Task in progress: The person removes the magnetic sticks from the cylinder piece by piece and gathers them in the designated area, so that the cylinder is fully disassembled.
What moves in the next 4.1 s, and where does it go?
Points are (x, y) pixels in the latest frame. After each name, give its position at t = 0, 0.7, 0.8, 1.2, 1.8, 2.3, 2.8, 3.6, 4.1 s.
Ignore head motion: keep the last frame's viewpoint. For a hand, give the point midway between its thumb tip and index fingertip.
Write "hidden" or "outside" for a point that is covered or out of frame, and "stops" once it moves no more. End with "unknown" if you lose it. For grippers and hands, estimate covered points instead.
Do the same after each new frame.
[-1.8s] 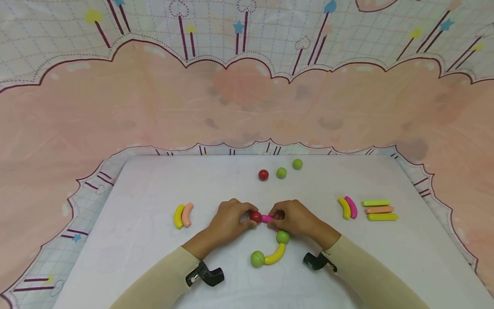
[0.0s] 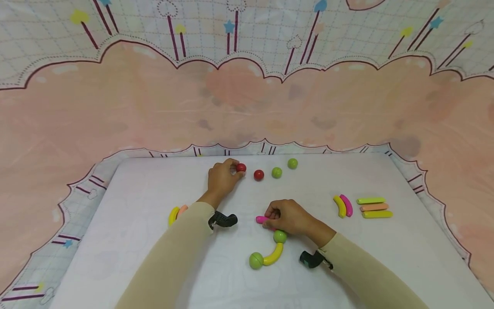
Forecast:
pink curved magnetic stick: (263, 220) (263, 220) (263, 220) (263, 220) (264, 221) (266, 221) (256, 216) (244, 211) (242, 216)
green magnetic ball: (279, 236) (279, 236) (279, 236) (279, 236) (279, 236) (280, 231) (271, 218) stops
green magnetic ball: (256, 260) (256, 260) (256, 260) (256, 260) (256, 260) (261, 260) (270, 252) stops
yellow curved magnetic stick: (274, 256) (274, 256) (274, 256) (274, 256) (274, 256) (277, 253) (279, 239) stops
left hand: (236, 169) (236, 169) (237, 169) (235, 167) (254, 204) (253, 222) (250, 217) (241, 211) (243, 219)
right hand: (260, 222) (260, 222) (260, 222) (260, 222) (261, 221) (271, 233) (263, 221) stops

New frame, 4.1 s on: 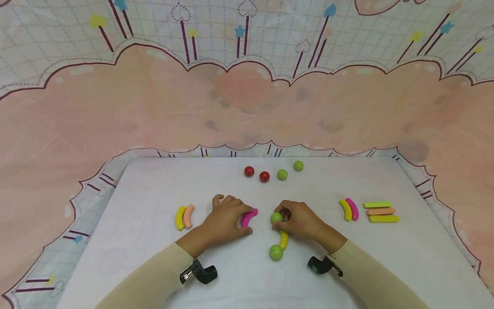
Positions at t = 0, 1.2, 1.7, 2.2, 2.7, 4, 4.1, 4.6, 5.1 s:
pink curved magnetic stick: (248, 217) (222, 214) (203, 216) (196, 216) stops
green magnetic ball: (276, 219) (277, 219) (277, 219) (276, 219) (276, 218) (264, 225) (263, 225) (264, 225) (256, 213)
green magnetic ball: (276, 252) (276, 252) (276, 252) (275, 252) (276, 252) (288, 250) stops
yellow curved magnetic stick: (284, 239) (284, 238) (284, 239) (284, 238) (284, 238) (279, 231) stops
left hand: (249, 219) (221, 215) (202, 216) (196, 217) (213, 216) (251, 225) (253, 225) (261, 226) (253, 213)

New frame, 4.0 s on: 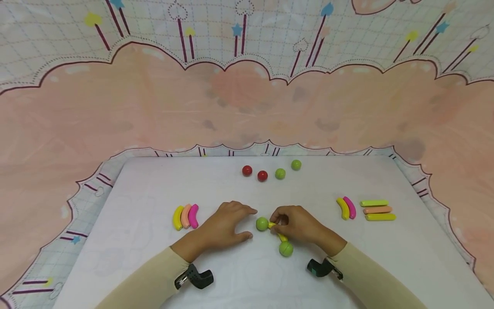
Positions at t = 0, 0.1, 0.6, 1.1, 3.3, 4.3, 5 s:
green magnetic ball: (262, 224) (261, 224) (262, 224) (254, 212) (246, 181) stops
green magnetic ball: (286, 249) (286, 249) (286, 247) (285, 247) (285, 247) (272, 246) (273, 246)
left hand: (249, 224) (251, 224) (259, 224) (251, 212) (239, 185) (257, 232) (267, 246)

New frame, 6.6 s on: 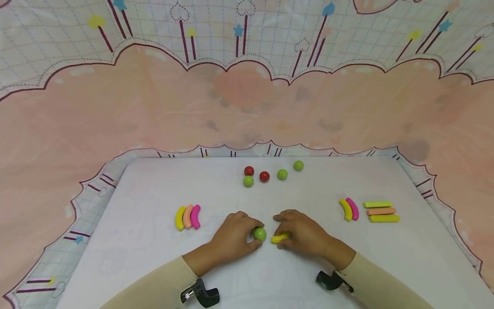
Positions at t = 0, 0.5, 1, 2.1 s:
green magnetic ball: (259, 234) (245, 208) (236, 190) hidden
left hand: (257, 234) (243, 208) (233, 189) unknown

